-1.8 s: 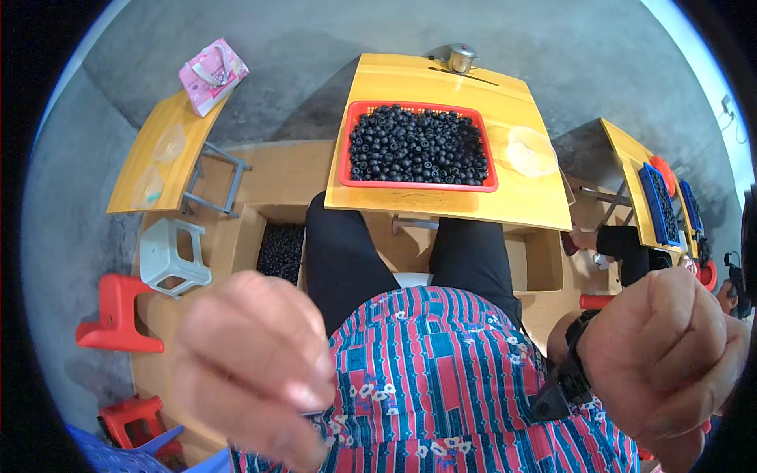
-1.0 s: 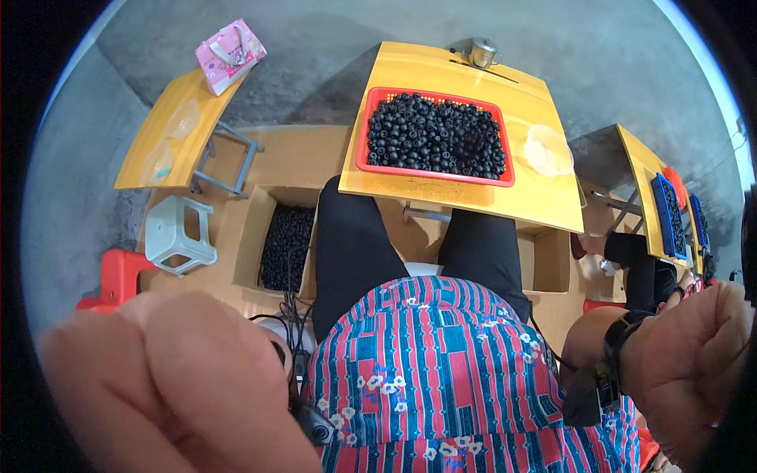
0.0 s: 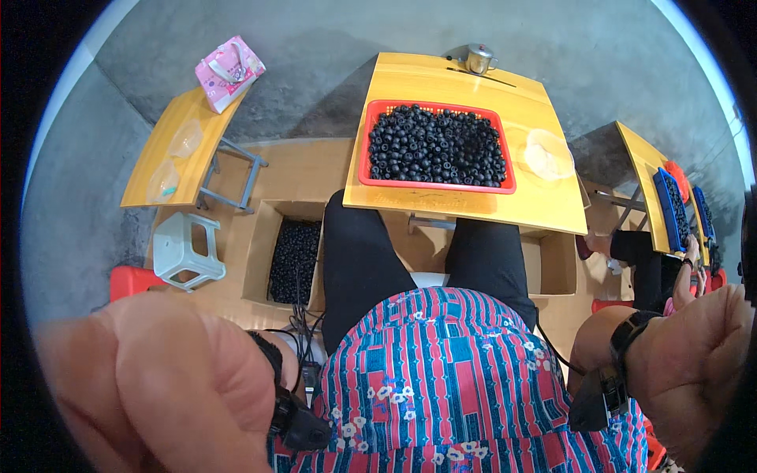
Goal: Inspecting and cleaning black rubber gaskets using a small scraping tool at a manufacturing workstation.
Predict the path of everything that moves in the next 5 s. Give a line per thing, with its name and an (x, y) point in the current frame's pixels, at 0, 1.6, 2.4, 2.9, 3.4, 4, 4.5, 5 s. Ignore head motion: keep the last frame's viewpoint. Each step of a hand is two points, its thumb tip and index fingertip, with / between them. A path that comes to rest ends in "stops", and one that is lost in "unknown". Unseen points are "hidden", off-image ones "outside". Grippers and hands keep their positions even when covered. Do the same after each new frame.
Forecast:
small scraping knife with pink handle: hidden hidden (472, 135) (461, 125) (456, 134) (473, 143) (452, 183) (454, 193)
black rubber gasket: hidden hidden hidden hidden hidden (453, 147) (439, 184) (439, 197)
left hand: (119, 451)/(113, 421) (378, 418)/(324, 397) (431, 166)/(433, 163) (446, 168)/(448, 167) (444, 183)/(447, 181) (437, 175)/(440, 171) (436, 185)/(441, 186) (431, 195)/(439, 195)
right hand: (718, 342)/(709, 346) (699, 326)/(693, 307) (473, 138)/(465, 129) (466, 130)/(459, 124) (463, 139)/(459, 137) (455, 153)/(456, 140) (443, 188)/(441, 178) (442, 202)/(440, 190)

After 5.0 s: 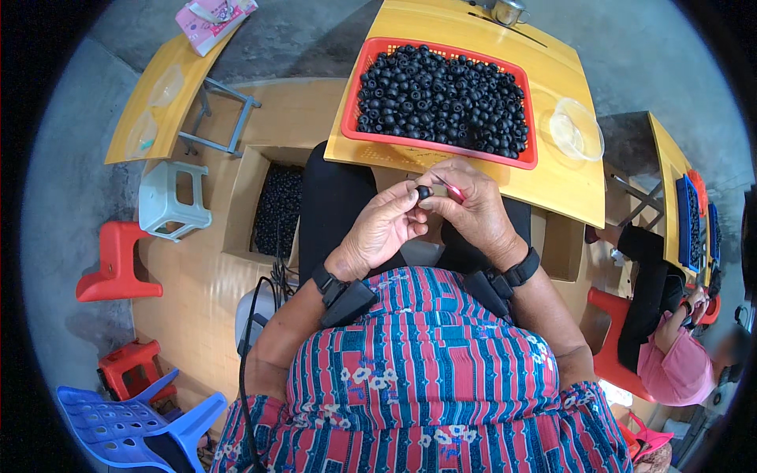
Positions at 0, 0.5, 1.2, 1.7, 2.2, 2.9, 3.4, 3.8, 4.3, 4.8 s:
small scraping knife with pink handle: (451, 189) (432, 176) (415, 201) (419, 198) (424, 201) (422, 209) (422, 209) stops
black rubber gasket: (423, 193) (401, 186) (395, 188) (400, 191) (405, 191) (407, 199) stops
left hand: (410, 188)/(425, 188) (392, 190)/(403, 185) (387, 187)/(400, 184) (392, 191)/(403, 186) (396, 194)/(407, 187) (401, 202)/(409, 193) (399, 204)/(407, 194) (400, 199)/(414, 194) stops
right hand: (428, 202)/(426, 182) (442, 186)/(433, 190) (415, 210)/(420, 199) (422, 203)/(424, 200) (427, 210)/(427, 202) (422, 218)/(429, 208) (425, 220)/(428, 207) (427, 217)/(429, 205) stops

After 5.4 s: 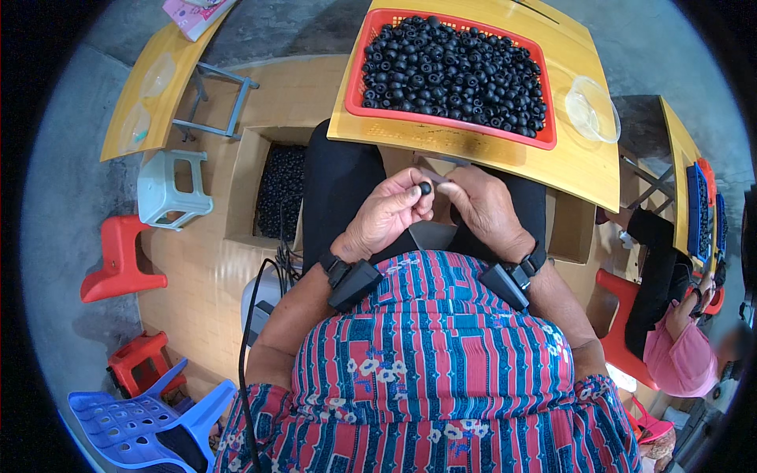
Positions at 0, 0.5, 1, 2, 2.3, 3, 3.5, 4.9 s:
small scraping knife with pink handle: (439, 180) (469, 186) (461, 185) (454, 165) (442, 174) (440, 182) (439, 188) (577, 5)
black rubber gasket: (425, 188) (429, 183) (431, 180) (427, 164) (427, 164) (427, 172) (428, 177) outside
left hand: (418, 188)/(430, 184) (422, 183)/(433, 183) (424, 178)/(430, 178) (422, 167)/(430, 163) (422, 166)/(431, 161) (421, 174)/(431, 168) (420, 179)/(430, 175) outside
right hand: (446, 190)/(451, 184) (443, 199)/(437, 176) (437, 193)/(434, 172) (456, 175)/(449, 164) (444, 184)/(447, 176) (441, 195)/(449, 183) (440, 197)/(448, 189) (585, 9)/(576, 8)

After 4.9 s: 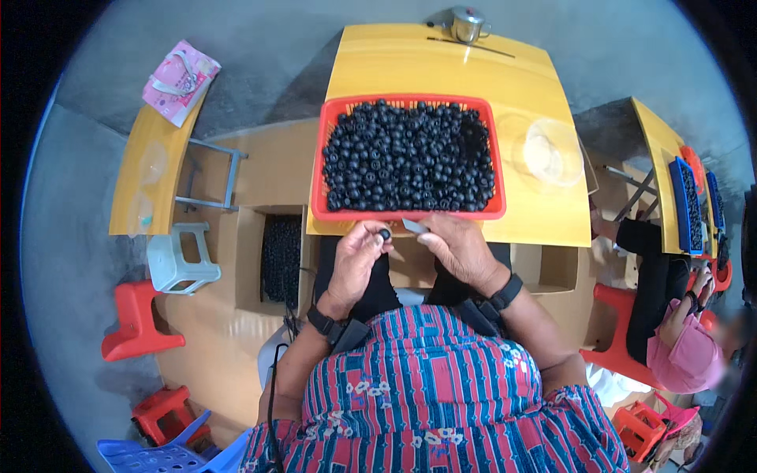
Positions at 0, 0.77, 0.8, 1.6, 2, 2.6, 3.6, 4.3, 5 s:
small scraping knife with pink handle: (420, 229) (398, 119) (401, 111) (430, 17) (423, 25) (416, 29) (411, 33) (413, 34) (420, 30)
black rubber gasket: (384, 234) (363, 123) (364, 111) (418, 15) (413, 20) (407, 21) (403, 25) (405, 27) (408, 29)
left hand: (379, 236)/(387, 229) (360, 121)/(366, 122) (361, 108)/(366, 111) (415, 14)/(419, 15) (412, 20)/(415, 20) (405, 19)/(409, 22) (400, 23)/(405, 26) unknown
right hand: (423, 238)/(422, 228) (409, 111)/(403, 121) (412, 101)/(403, 114) (431, 20)/(427, 18) (423, 27)/(423, 25) (414, 33)/(416, 27) (410, 36)/(412, 31) (412, 37)/(414, 32) (418, 33)/(418, 27)

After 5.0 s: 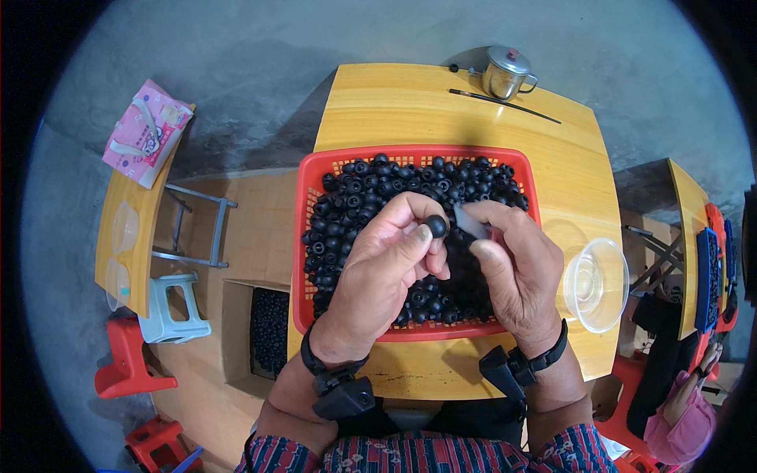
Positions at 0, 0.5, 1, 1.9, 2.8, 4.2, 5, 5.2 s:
small scraping knife with pink handle: (478, 229) (469, 271) (479, 270) (458, 259) (512, 240) (478, 290) (474, 284) (478, 283)
black rubber gasket: (435, 226) (439, 234) (446, 246) hidden (412, 239) hidden hidden hidden
black rubber gasket: hidden hidden hidden hidden (475, 245) (467, 272) stops
left hand: (428, 221)/(444, 220) (431, 233)/(443, 232) (438, 241)/(452, 237) (393, 232)/(401, 222) (433, 233)/(437, 220) (463, 271)/(473, 266) stops
right hand: (466, 244)/(471, 215) (469, 271)/(451, 239) (468, 271)/(456, 235) (455, 272)/(452, 253) (476, 261)/(481, 240) (477, 300)/(481, 280) (471, 295)/(476, 282) (475, 294)/(480, 281)

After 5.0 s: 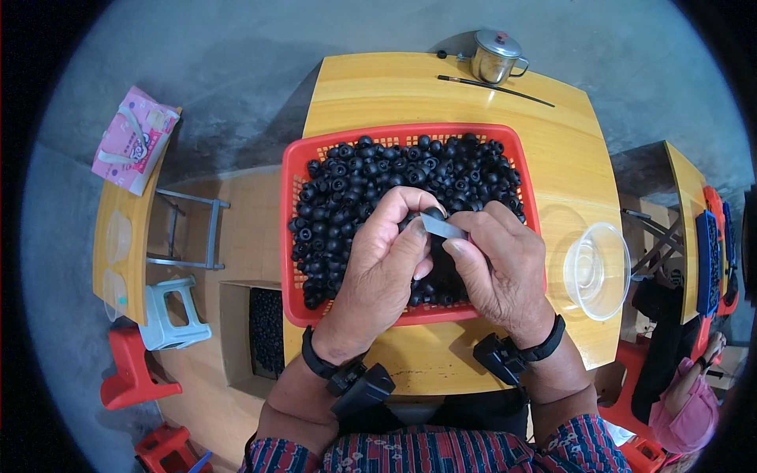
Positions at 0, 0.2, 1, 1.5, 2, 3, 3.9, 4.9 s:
small scraping knife with pink handle: (452, 232) (457, 229) (460, 226) (461, 224) (473, 196) (452, 227) (501, 254) (488, 294)
black rubber gasket: (432, 218) (437, 215) (441, 211) (442, 210) (435, 212) (431, 215) (457, 235) (447, 233)
left hand: (426, 217)/(440, 213) (431, 215)/(445, 209) (436, 211)/(450, 205) (435, 213)/(449, 208) (430, 214)/(447, 210) (425, 218)/(441, 214) (447, 232)/(460, 227) (439, 230)/(455, 229)
right hand: (450, 244)/(455, 229) (454, 242)/(459, 226) (457, 239)/(463, 223) (458, 235)/(465, 221) (484, 219)/(474, 214) (458, 240)/(461, 230) (480, 257)/(478, 214) (474, 277)/(463, 258)

